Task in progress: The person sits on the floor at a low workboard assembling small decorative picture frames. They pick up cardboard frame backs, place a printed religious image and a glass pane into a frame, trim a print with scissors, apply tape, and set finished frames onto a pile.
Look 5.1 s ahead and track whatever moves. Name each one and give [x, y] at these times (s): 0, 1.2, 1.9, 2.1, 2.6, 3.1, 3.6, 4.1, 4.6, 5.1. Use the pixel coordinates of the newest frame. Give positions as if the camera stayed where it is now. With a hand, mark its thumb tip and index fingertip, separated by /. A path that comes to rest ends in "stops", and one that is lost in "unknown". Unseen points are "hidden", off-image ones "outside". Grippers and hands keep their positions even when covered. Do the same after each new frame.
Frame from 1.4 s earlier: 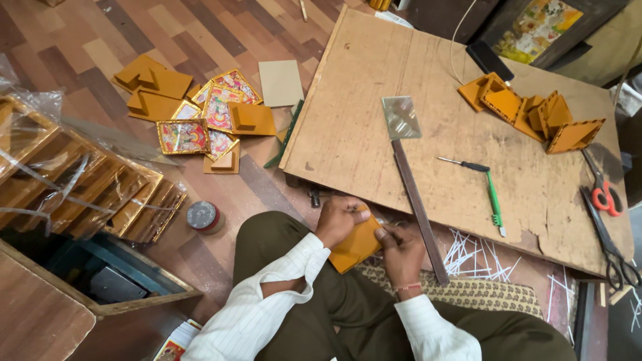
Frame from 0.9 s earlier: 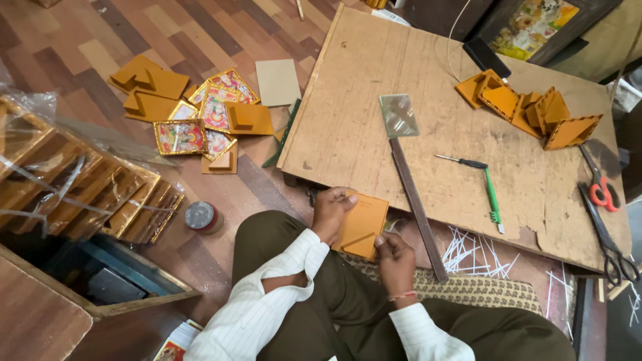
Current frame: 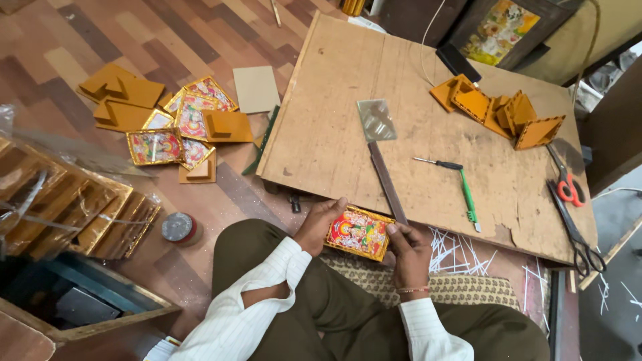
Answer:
assembled gold picture frame with orange back: [359, 233] [356, 234] [181, 115] [162, 109] [139, 107] stops
orange rectangular frame border: [540, 133] [540, 133] [540, 133] [540, 133] [540, 133] [563, 149] [382, 219] [373, 211] [355, 201] [334, 188]
orange frame back with stand: [538, 131] [538, 131] [538, 131] [538, 131] [538, 131] [561, 145] [383, 219] [374, 211] [417, 195] [427, 196]
left hand: [343, 201]/[353, 209] [350, 197]/[350, 205] [190, 107]/[189, 112] [189, 106]/[186, 99] [367, 213]/[366, 208] [354, 200]/[353, 202] [369, 218]/[369, 208] [354, 206]/[365, 202] [341, 194]/[346, 194] [320, 196]/[312, 187]
right hand: [394, 227]/[392, 223] [386, 233]/[386, 232] [390, 235]/[389, 231] [391, 238]/[389, 234] [490, 163]/[523, 130] [566, 147]/[575, 146] [412, 217]/[414, 203] [407, 212]/[397, 205] [440, 203]/[438, 203] [432, 166]/[449, 162]

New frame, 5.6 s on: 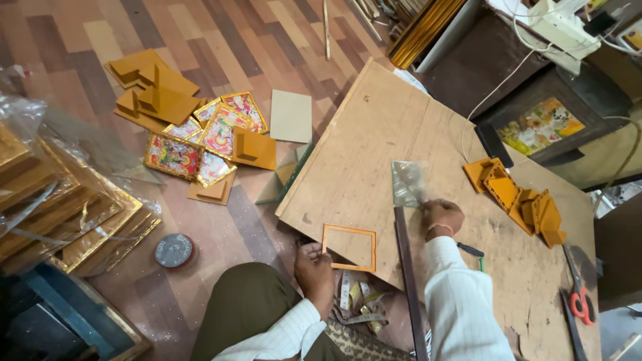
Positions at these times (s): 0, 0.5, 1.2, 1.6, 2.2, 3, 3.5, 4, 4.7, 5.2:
orange rectangular frame border: [349, 248] [370, 255] [381, 267] [381, 261] [370, 262] [359, 241] stops
small glass pane: [409, 185] [407, 274] [383, 263] [381, 260] [370, 262] [359, 241] stops
small bunch of religious prints: hidden hidden hidden hidden hidden hidden outside outside outside [371, 350]
left hand: [325, 251]/[319, 243] [344, 247]/[343, 239] [355, 256]/[356, 248] [354, 256]/[353, 245] [349, 252]/[348, 247] [337, 235]/[333, 231] outside outside outside [362, 337]/[358, 308]
right hand: [426, 191]/[436, 197] [421, 251]/[418, 247] [416, 266]/[415, 263] [417, 266]/[421, 261] [388, 275]/[385, 276] [374, 245]/[391, 243] [322, 322]/[327, 310] [317, 333]/[324, 318] outside [388, 334]/[388, 310]

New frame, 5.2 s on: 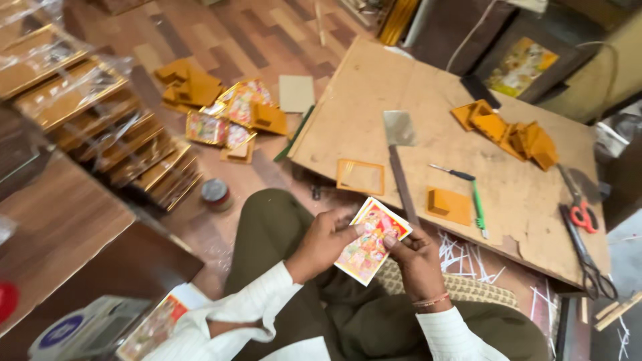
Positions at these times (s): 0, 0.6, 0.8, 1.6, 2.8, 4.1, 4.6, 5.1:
small bunch of religious prints: [372, 241] [405, 217] [408, 218] [469, 187] [464, 189] [430, 193] [427, 173] [414, 145]
orange-handled scissors: [579, 203] [579, 203] [579, 203] [579, 203] [579, 203] [584, 206] [587, 214] [436, 220]
left hand: [364, 233]/[360, 216] [387, 209]/[387, 206] [395, 208]/[394, 205] [453, 185]/[454, 174] [453, 193]/[457, 185] [425, 200]/[423, 208] [422, 179]/[423, 185] [409, 152]/[415, 151]
right hand: [390, 238]/[389, 222] [411, 229]/[409, 221] [413, 230]/[414, 220] [466, 199]/[471, 192] [463, 192]/[466, 182] [573, 215]/[593, 212] [574, 227]/[595, 227] [433, 234]/[427, 227]

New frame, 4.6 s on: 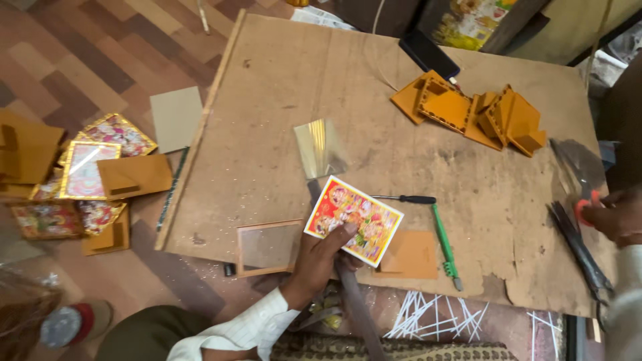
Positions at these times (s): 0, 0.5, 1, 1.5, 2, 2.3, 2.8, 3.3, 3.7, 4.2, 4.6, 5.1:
small bunch of religious prints: [353, 221] [321, 195] [320, 192] [321, 197] [321, 197] [324, 198] [340, 210] [344, 214] [365, 236] [363, 237] [311, 188] [325, 195]
orange-handled scissors: [585, 195] [370, 297] [332, 289] [340, 287] [343, 283] [346, 286] [356, 286] [362, 291] [443, 271] [417, 280] [322, 297] [331, 291]
left hand: [350, 226]/[357, 230] [316, 203]/[329, 191] [315, 201]/[331, 192] [317, 207]/[333, 196] [316, 205]/[334, 194] [319, 205]/[336, 195] [334, 218]/[350, 208] [338, 222]/[354, 208] [354, 245]/[368, 228] [368, 246]/[378, 240] [316, 197]/[322, 189] [329, 203]/[336, 197]
right hand: [569, 209]/[596, 203] [378, 305]/[376, 277] [346, 316]/[342, 272] [338, 309]/[341, 272] [337, 308]/[344, 273] [335, 308]/[346, 275] [346, 304]/[355, 273] [346, 303]/[356, 280] [413, 274]/[427, 248] [384, 271]/[406, 254] [325, 335]/[325, 289] [326, 316]/[332, 285]

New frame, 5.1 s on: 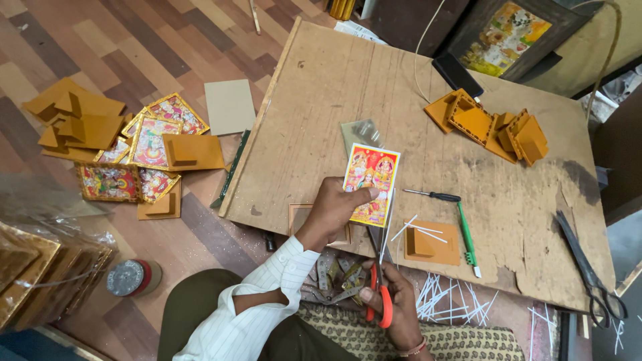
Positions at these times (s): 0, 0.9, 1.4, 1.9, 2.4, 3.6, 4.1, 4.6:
small bunch of religious prints: [370, 185] [372, 188] [375, 189] [396, 209] [397, 212] [432, 224] [367, 181] [373, 187]
orange-handled scissors: [379, 263] [381, 262] [383, 266] [399, 260] [398, 261] [491, 265] [385, 262] [386, 261]
left hand: [374, 192]/[379, 188] [377, 195]/[382, 191] [381, 196]/[385, 192] [398, 217]/[403, 211] [399, 220]/[403, 214] [423, 254]/[433, 238] [376, 192]/[378, 186] [380, 197]/[384, 191]
right hand: [361, 291]/[364, 267] [360, 289]/[367, 268] [361, 289]/[368, 273] [377, 277]/[384, 259] [375, 277]/[382, 265] [455, 253]/[476, 249] [369, 289]/[370, 265] [363, 283]/[370, 266]

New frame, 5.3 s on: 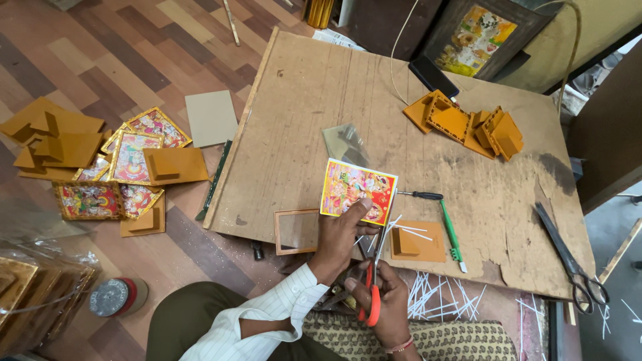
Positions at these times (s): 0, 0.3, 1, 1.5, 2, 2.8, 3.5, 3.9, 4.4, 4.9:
small bunch of religious prints: [358, 193] [358, 193] [374, 205] [383, 216] [385, 224] [354, 190] [355, 192] [363, 197] [378, 211] [384, 221]
orange-handled scissors: [373, 267] [373, 269] [385, 266] [447, 239] [436, 249] [367, 266] [368, 267] [370, 267] [379, 265] [384, 266]
left hand: [365, 201]/[369, 195] [367, 203]/[371, 197] [380, 215]/[385, 214] [383, 232]/[387, 215] [389, 228]/[395, 226] [358, 192]/[362, 189] [362, 195]/[366, 190] [370, 202]/[374, 198] [382, 215]/[388, 211] [388, 225]/[392, 221]
right hand: [350, 283]/[360, 269] [350, 284]/[359, 269] [361, 277]/[372, 268] [409, 255]/[421, 239] [398, 257]/[416, 245] [349, 295]/[353, 273] [347, 292]/[354, 276] [347, 289]/[357, 271] [357, 281]/[366, 270] [361, 276]/[368, 262]

